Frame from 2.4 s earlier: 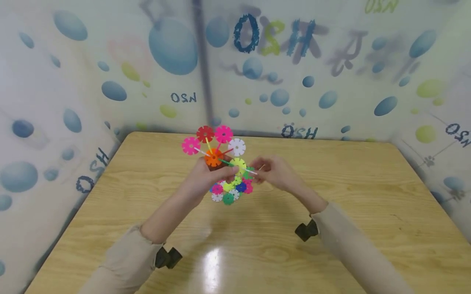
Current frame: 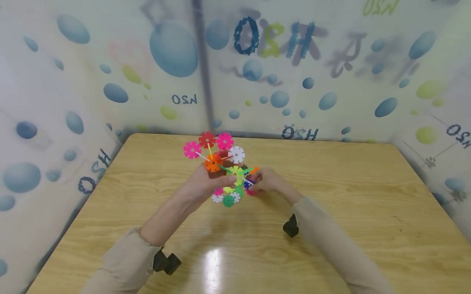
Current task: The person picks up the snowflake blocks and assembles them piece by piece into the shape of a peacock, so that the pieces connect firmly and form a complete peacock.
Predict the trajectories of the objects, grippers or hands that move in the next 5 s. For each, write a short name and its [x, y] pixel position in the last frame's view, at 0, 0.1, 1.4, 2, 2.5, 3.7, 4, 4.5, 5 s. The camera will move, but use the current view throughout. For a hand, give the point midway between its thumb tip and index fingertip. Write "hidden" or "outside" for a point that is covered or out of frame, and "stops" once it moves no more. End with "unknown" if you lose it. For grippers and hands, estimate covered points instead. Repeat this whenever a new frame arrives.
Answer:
light green snowflake block: [247, 171] [248, 175] [252, 176] [252, 178] [253, 176] [238, 173] [239, 177] [243, 182] [245, 186]
dark blue snowflake block: [248, 185] [252, 178] [257, 167] [258, 166] [259, 165] [242, 163] [244, 167] [249, 173] [253, 176]
pink snowflake block: [252, 191] [252, 191] [252, 191] [252, 191] [252, 191] [252, 191] [250, 189] [256, 180] [257, 163]
white snowflake block: [249, 181] [246, 186] [252, 186] [251, 187] [252, 188] hidden hidden hidden [242, 195]
left hand: [232, 164] [232, 163] [236, 165] [235, 161] [236, 160] [225, 157] [226, 160] [231, 164] [237, 167]
right hand: [247, 186] [251, 181] [258, 171] [259, 172] [259, 172] [247, 168] [246, 187] [250, 182] [255, 167]

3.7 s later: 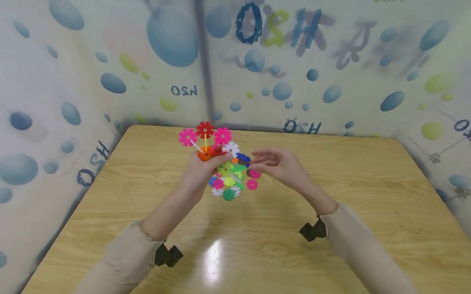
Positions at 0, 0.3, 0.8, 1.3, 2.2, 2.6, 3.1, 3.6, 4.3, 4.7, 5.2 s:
multicolored snowflake block assembly: [210, 151] [211, 154] [216, 156] [221, 158] [224, 160] [228, 159] [211, 153] [210, 156] [219, 155] stops
light green snowflake block: [239, 169] [240, 172] [244, 179] [246, 182] [248, 184] [254, 184] [238, 172] [238, 173] [248, 172] [248, 173] [245, 177]
dark blue snowflake block: [244, 158] [245, 163] [250, 168] [254, 172] [252, 217] stops
pink snowflake block: [252, 185] [251, 185] [257, 175] [259, 159] [255, 164] [257, 162] [243, 151] [242, 152] [251, 151] stops
pink snowflake block: [255, 173] [255, 173] [255, 173] [255, 173] [255, 173] [255, 173] [253, 173] [257, 169] [253, 159] [252, 160] [248, 162]
left hand: [226, 152] [227, 155] [232, 159] [238, 162] [242, 166] [246, 165] [226, 157] [225, 159] [235, 157] stops
right hand: [248, 164] [247, 182] [251, 177] [257, 164] [254, 166] [258, 164] [250, 171] [250, 173] [246, 164] [244, 165] [239, 167]

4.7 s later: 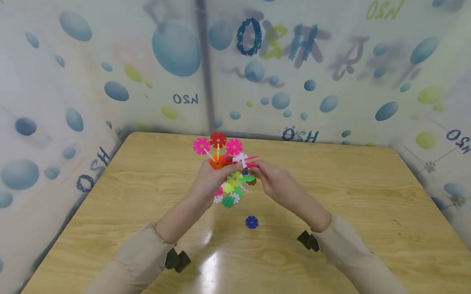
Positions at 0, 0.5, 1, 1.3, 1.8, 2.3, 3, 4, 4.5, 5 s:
multicolored snowflake block assembly: [221, 160] [219, 162] [212, 159] [216, 164] [224, 166] [228, 167] [231, 169] [226, 167] [228, 167] [231, 173]
light green snowflake block: [248, 178] [245, 182] [237, 179] [238, 187] [240, 194] [241, 197] [244, 197] [239, 193] [240, 198] [248, 202]
pink snowflake block: [252, 158] [250, 160] [243, 161] [248, 165] [253, 179] [257, 183] [259, 185] [253, 179] [255, 183] [260, 186]
pink snowflake block: [252, 165] [248, 167] [241, 168] [244, 173] [246, 186] [249, 189] [251, 191] [246, 185] [248, 191] [254, 194]
brown snowflake block: [252, 181] [252, 181] [252, 181] [254, 177] [257, 164] [256, 171] [259, 174] [255, 169] [257, 173] [260, 176]
orange snowflake block: [256, 171] [256, 171] [256, 171] [256, 171] [256, 171] [256, 171] [256, 171] [261, 164] [262, 162] [268, 156]
white snowflake block: hidden hidden hidden hidden [232, 203] [232, 205] [236, 206] [231, 202] [231, 206] [241, 210]
left hand: [235, 163] [234, 165] [226, 163] [227, 164] [235, 171] [239, 171] [243, 179] [238, 176] [234, 157] [238, 164]
right hand: [245, 171] [239, 172] [246, 174] [248, 181] [258, 165] [255, 174] [259, 177] [253, 168] [257, 164] [261, 162]

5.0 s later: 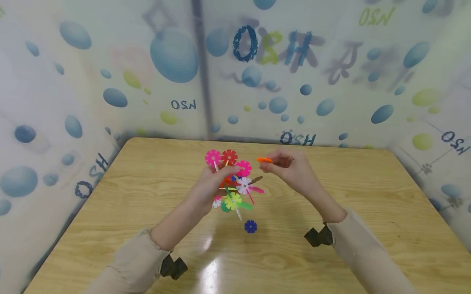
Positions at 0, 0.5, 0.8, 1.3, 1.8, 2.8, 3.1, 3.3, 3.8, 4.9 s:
multicolored snowflake block assembly: [229, 177] [228, 176] [227, 176] [228, 175] [229, 176] [216, 171] [217, 175] [221, 177] [222, 176] [228, 181]
light green snowflake block: [246, 206] [242, 202] [242, 203] [241, 203] [243, 204] hidden hidden hidden hidden [233, 211]
pink snowflake block: [257, 189] [255, 186] [255, 186] [255, 186] [256, 188] [240, 184] [240, 190] [242, 193] [245, 190] [250, 198]
pink snowflake block: [251, 198] [249, 194] [248, 194] [249, 194] [249, 196] [233, 190] [233, 196] [235, 199] [238, 197] [242, 204]
brown snowflake block: [256, 180] [252, 177] [251, 177] [253, 176] [254, 178] [242, 179] [238, 179] [242, 183] hidden [251, 188]
orange snowflake block: [264, 160] [256, 167] [255, 167] [255, 167] [254, 168] [241, 168] [242, 172] [245, 177] [247, 173] [253, 182]
white snowflake block: [238, 214] [236, 210] [234, 211] [233, 211] [234, 213] [217, 206] [216, 209] [217, 213] [222, 211] [223, 215]
left hand: [235, 168] [233, 165] [233, 165] [233, 165] [235, 166] [221, 159] [222, 165] [225, 168] [227, 166] [233, 168]
right hand: [258, 165] [252, 172] [252, 174] [256, 174] [255, 173] [242, 166] [238, 173] [239, 170] [253, 164] [251, 175]

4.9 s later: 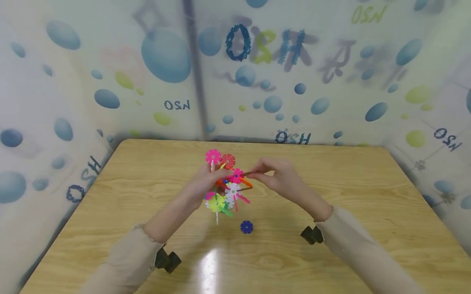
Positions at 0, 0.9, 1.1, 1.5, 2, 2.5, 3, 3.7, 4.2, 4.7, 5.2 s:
multicolored snowflake block assembly: [222, 182] [217, 183] [220, 185] [223, 182] [225, 184] [212, 174] [215, 182] [220, 184] stops
light green snowflake block: [227, 212] [218, 216] [220, 218] [225, 215] [223, 218] [218, 215] [214, 213] [216, 218] [214, 217] stops
pink snowflake block: [244, 199] [237, 204] [239, 206] [244, 202] [243, 207] [232, 194] [233, 202] [237, 208] [235, 210] stops
pink snowflake block: [236, 205] [228, 210] [231, 211] [236, 209] [234, 211] [223, 199] [225, 207] [227, 213] [225, 214] stops
brown snowflake block: [245, 189] [240, 194] [243, 196] [246, 191] [248, 198] [234, 182] [237, 194] [241, 197] [241, 200] stops
orange snowflake block: [247, 183] [242, 188] [245, 189] [248, 186] [250, 191] [237, 176] [239, 186] [243, 192] [243, 195] stops
brown snowflake block: [248, 173] [244, 177] [249, 180] [252, 175] [255, 181] [248, 179] [242, 177] [248, 182] [249, 185] [252, 189] [251, 188]
dark blue snowflake block: hidden [240, 168] [244, 161] [250, 168] [250, 172] [233, 160] [239, 169] [244, 172] [245, 175] stops
yellow snowflake block: hidden hidden hidden hidden hidden hidden hidden [246, 162] [245, 168] stops
white snowflake block: [217, 217] [208, 221] [210, 222] [215, 219] [212, 221] [204, 211] [205, 218] stops
left hand: [227, 169] [224, 175] [228, 175] [230, 173] [234, 175] [219, 166] [223, 171] [223, 168] [225, 168] stops
right hand: [245, 176] [236, 168] [242, 163] [251, 167] [251, 172] [233, 165] [233, 178] [247, 163] [248, 170] [252, 177] [250, 175]

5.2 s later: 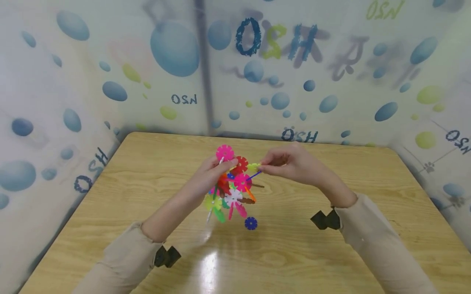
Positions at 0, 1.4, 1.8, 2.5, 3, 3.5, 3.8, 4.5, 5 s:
multicolored snowflake block assembly: [229, 182] [215, 181] [216, 182] [230, 191] [233, 188] [220, 180] [214, 181] [223, 186] [229, 194]
light green snowflake block: [219, 215] [206, 212] [205, 213] [216, 221] [220, 220] [208, 212] [201, 212] [208, 216] [210, 221]
pink snowflake block: [241, 210] [226, 205] [227, 208] [237, 219] [243, 217] [229, 206] [222, 207] [229, 212] [231, 223]
pink snowflake block: [231, 212] [216, 208] [216, 211] [226, 219] [231, 218] [219, 209] [213, 210] [218, 214] [221, 222]
brown snowflake block: [248, 201] [232, 195] [233, 198] [244, 211] [250, 207] [235, 198] [229, 198] [236, 205] [239, 216]
orange snowflake block: [250, 195] hidden hidden [248, 205] [253, 200] [239, 192] [231, 191] [240, 199] [244, 211]
brown snowflake block: [258, 185] [240, 181] [242, 183] [256, 196] [261, 193] [246, 183] [239, 184] [248, 191] [254, 204]
dark blue snowflake block: [255, 175] [238, 172] [239, 174] [255, 185] [259, 182] [243, 173] [236, 174] [246, 181] [254, 193]
yellow snowflake block: [253, 168] [235, 166] [237, 169] [254, 178] [257, 174] [241, 166] [234, 168] [246, 174] [254, 186]
white snowflake block: hidden hidden [241, 194] [253, 166] [257, 165] [242, 157] [233, 159] [246, 165] [256, 176]
white snowflake block: [209, 216] [195, 215] [195, 216] [205, 219] [208, 222] [197, 213] [191, 215] [198, 217] [199, 219]
left hand: [235, 164] [219, 163] [220, 166] [235, 174] [243, 171] [227, 164] [218, 165] [227, 170] [235, 178]
right hand: [258, 172] [230, 194] [241, 194] [254, 167] [259, 169] [240, 162] [232, 180] [250, 161] [255, 165]

